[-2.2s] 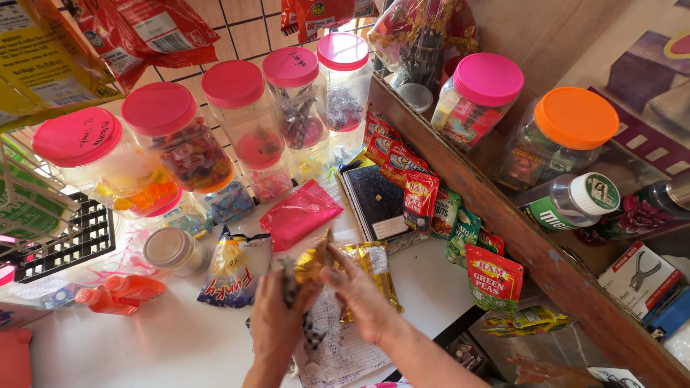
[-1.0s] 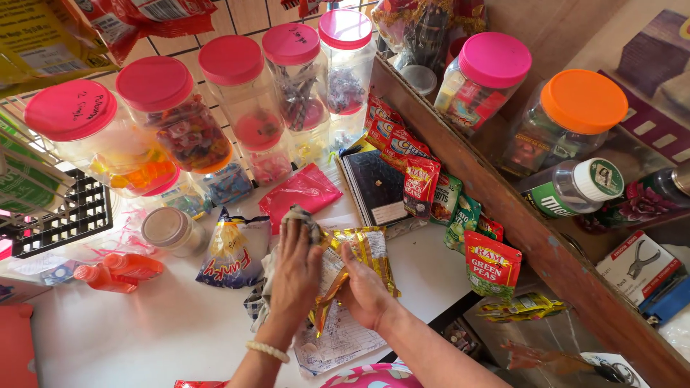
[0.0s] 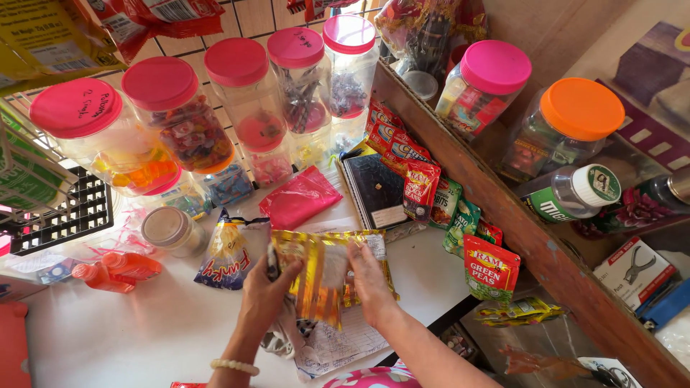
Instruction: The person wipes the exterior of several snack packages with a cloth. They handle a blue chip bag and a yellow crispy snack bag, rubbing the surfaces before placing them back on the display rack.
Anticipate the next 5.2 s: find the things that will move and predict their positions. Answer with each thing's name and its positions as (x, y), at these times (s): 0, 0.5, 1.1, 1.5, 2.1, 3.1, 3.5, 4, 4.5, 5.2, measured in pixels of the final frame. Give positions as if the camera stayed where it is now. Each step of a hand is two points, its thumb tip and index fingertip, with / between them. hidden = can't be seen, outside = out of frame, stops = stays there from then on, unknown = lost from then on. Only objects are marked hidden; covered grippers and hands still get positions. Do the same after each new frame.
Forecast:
checkered beige cloth: (282, 318) (284, 289) (283, 285) (280, 282) (275, 279) (280, 327) (289, 313) (293, 301) (272, 275) (284, 314)
yellow crispy snack bag: (312, 272) (330, 253) (321, 235) (316, 231) (335, 247) (316, 279) (303, 250) (331, 260) (318, 280) (319, 272)
left hand: (298, 265)/(290, 256) (321, 302)/(324, 274) (347, 286)/(337, 250) (339, 279)/(329, 246) (330, 285)/(305, 247) (283, 262)/(284, 257) (296, 268)/(278, 260) (287, 287)/(288, 268) (303, 253)/(289, 225) (303, 263)/(295, 253)
right hand: (353, 244)/(347, 242) (345, 250)/(349, 242) (359, 253)/(330, 253) (355, 253)/(326, 252) (366, 238)/(329, 242) (350, 251)/(320, 260) (327, 261)/(344, 239) (349, 250)/(344, 248) (338, 260)/(315, 265) (355, 246)/(331, 248)

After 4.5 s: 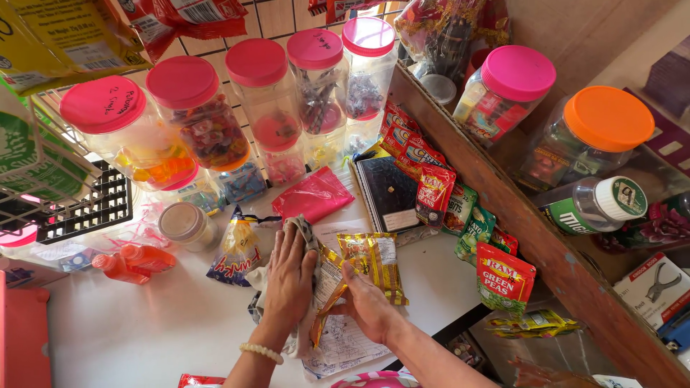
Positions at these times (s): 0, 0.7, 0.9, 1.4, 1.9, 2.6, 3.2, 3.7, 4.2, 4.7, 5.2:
checkered beige cloth: (282, 275) (293, 315) (299, 315) (304, 304) (297, 286) (309, 296) (308, 319) (316, 322) (318, 306) (314, 280) (303, 299)
yellow crispy snack bag: (328, 282) (333, 271) (315, 255) (342, 251) (346, 259) (338, 245) (335, 219) (306, 244) stops
yellow crispy snack bag: (374, 262) (374, 262) (374, 262) (374, 262) (374, 262) (374, 262) (374, 262) (362, 277) (390, 223) (358, 286) (325, 256)
left hand: (313, 254)/(300, 226) (313, 264)/(305, 254) (305, 259)/(285, 256) (302, 277)/(306, 263) (335, 249)/(322, 222) (306, 235)/(305, 235) (283, 287)/(284, 287) (316, 285)/(312, 291) (313, 265)/(311, 266) (334, 250)/(322, 215) (364, 294)/(355, 252)
right hand: (348, 262)/(325, 266) (365, 249)/(341, 250) (351, 253)/(355, 244) (360, 252)/(351, 241) (351, 258)/(335, 242) (358, 252)/(333, 232) (357, 236)/(366, 231) (376, 248)/(372, 252) (415, 220)/(403, 211) (369, 245)/(344, 230) (377, 239)/(351, 226)

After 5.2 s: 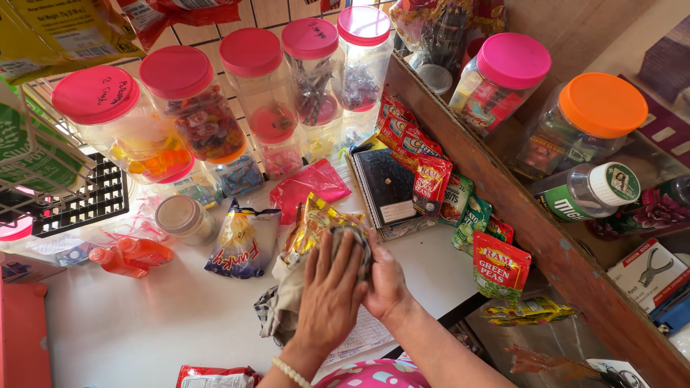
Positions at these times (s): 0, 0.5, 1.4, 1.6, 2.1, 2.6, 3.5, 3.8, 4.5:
checkered beige cloth: (300, 289) (288, 301) (286, 300) (306, 304) (297, 283) (307, 273) (299, 288) (283, 272) (298, 284)
yellow crispy snack bag: hidden (355, 242) (350, 221) (357, 237) hidden (339, 262) (344, 230) (350, 260) (337, 222)
left hand: (361, 284)/(353, 242) (267, 244)/(272, 251) (338, 271)/(333, 247) (309, 255)/(304, 251) (292, 236)/(295, 238) (326, 264)/(327, 252) (377, 326)/(365, 275) (329, 270)/(307, 241) (353, 285)/(355, 252)
right hand: (374, 229)/(348, 217) (393, 220)/(366, 216) (344, 242)/(349, 218) (368, 237)/(362, 227) (356, 241)/(338, 231) (356, 243)/(342, 227) (388, 233)/(356, 221) (386, 232)/(352, 229) (377, 231)/(349, 219)

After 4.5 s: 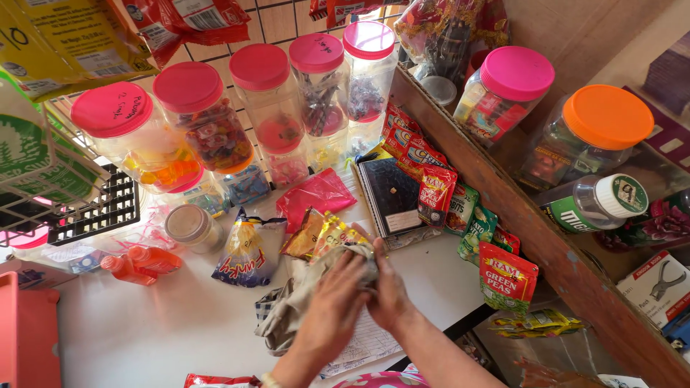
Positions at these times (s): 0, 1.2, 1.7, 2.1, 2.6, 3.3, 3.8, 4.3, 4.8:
checkered beige cloth: (304, 293) (300, 311) (298, 293) (301, 306) (317, 277) (314, 274) (308, 276) (310, 297) (324, 307)
yellow crispy snack bag: (340, 239) (361, 266) (366, 249) (379, 244) (360, 246) (358, 260) (370, 246) (377, 235) (373, 241)
left hand: (359, 294)/(360, 261) (322, 262)/(319, 263) (330, 274)/(330, 257) (357, 310)/(357, 289) (349, 272)/(339, 241) (353, 271)/(339, 246) (346, 272)/(316, 251) (362, 313)/(350, 290) (331, 291)/(317, 258)
right hand: (382, 241)/(354, 228) (397, 238)/(376, 226) (411, 234)/(383, 223) (428, 242)/(405, 228) (380, 240)/(354, 225) (381, 246)/(348, 237) (414, 236)/(380, 225) (430, 235)/(402, 219) (427, 231)/(397, 220)

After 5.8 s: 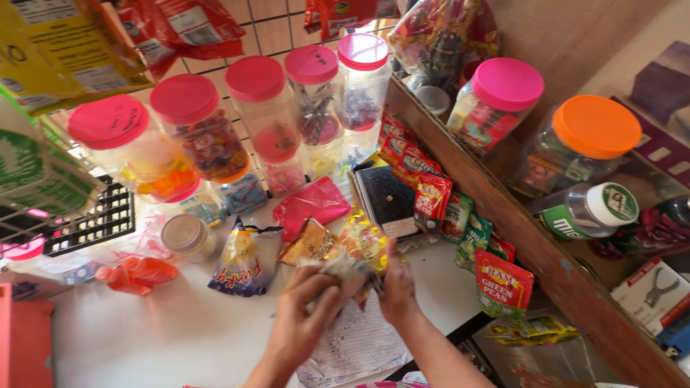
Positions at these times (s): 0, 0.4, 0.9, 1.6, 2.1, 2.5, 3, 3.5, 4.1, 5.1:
checkered beige cloth: (337, 280) (323, 273) (333, 289) (323, 303) (321, 307) (318, 268) (308, 335) (338, 284) (329, 293) (312, 294)
yellow crispy snack bag: (363, 246) (349, 275) (357, 257) (360, 262) (372, 254) (346, 271) (324, 264) (341, 235) (339, 255) (362, 246)
left hand: (338, 298)/(340, 287) (339, 255)/(335, 224) (337, 313)/(346, 279) (322, 304)/(323, 281) (322, 301)/(326, 285) (336, 265)/(324, 229) (324, 278)/(296, 251) (344, 282)/(337, 255) (317, 251)/(319, 226) (299, 274)/(294, 246)
right hand: (395, 240)/(366, 245) (378, 250)/(346, 243) (403, 245)/(368, 238) (408, 249)/(378, 239) (420, 239)/(391, 229) (376, 254)/(345, 239) (359, 252)/(365, 238) (366, 254)/(347, 241) (355, 261)/(338, 243) (416, 238)/(385, 227)

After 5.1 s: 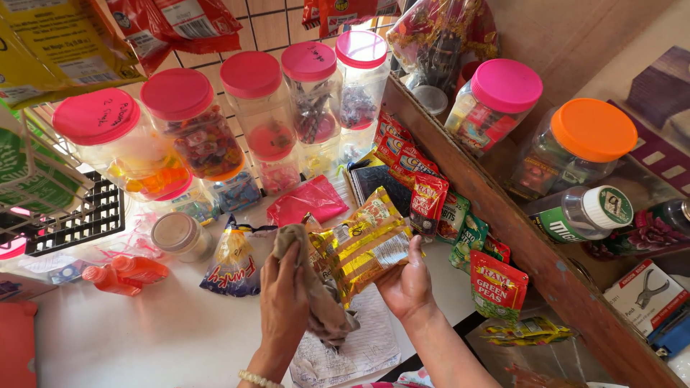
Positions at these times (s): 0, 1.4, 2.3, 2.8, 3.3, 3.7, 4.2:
checkered beige cloth: (314, 291) (331, 330) (327, 253) (323, 292) (322, 300) (328, 308) (331, 307)
yellow crispy snack bag: (364, 244) (364, 277) (354, 251) (355, 244) (355, 248) (357, 250) (361, 245)
left hand: (301, 271)/(296, 243) (343, 295)/(334, 260) (340, 283)/(352, 245) (314, 253)/(306, 229) (312, 266)/(301, 239) (315, 283)/(310, 257) (324, 299)/(327, 267)
right hand: (419, 238)/(388, 225) (400, 239)/(375, 231) (367, 255)/(348, 243) (395, 236)/(363, 226) (401, 243)/(368, 230) (400, 243)/(368, 233) (409, 241)/(379, 229)

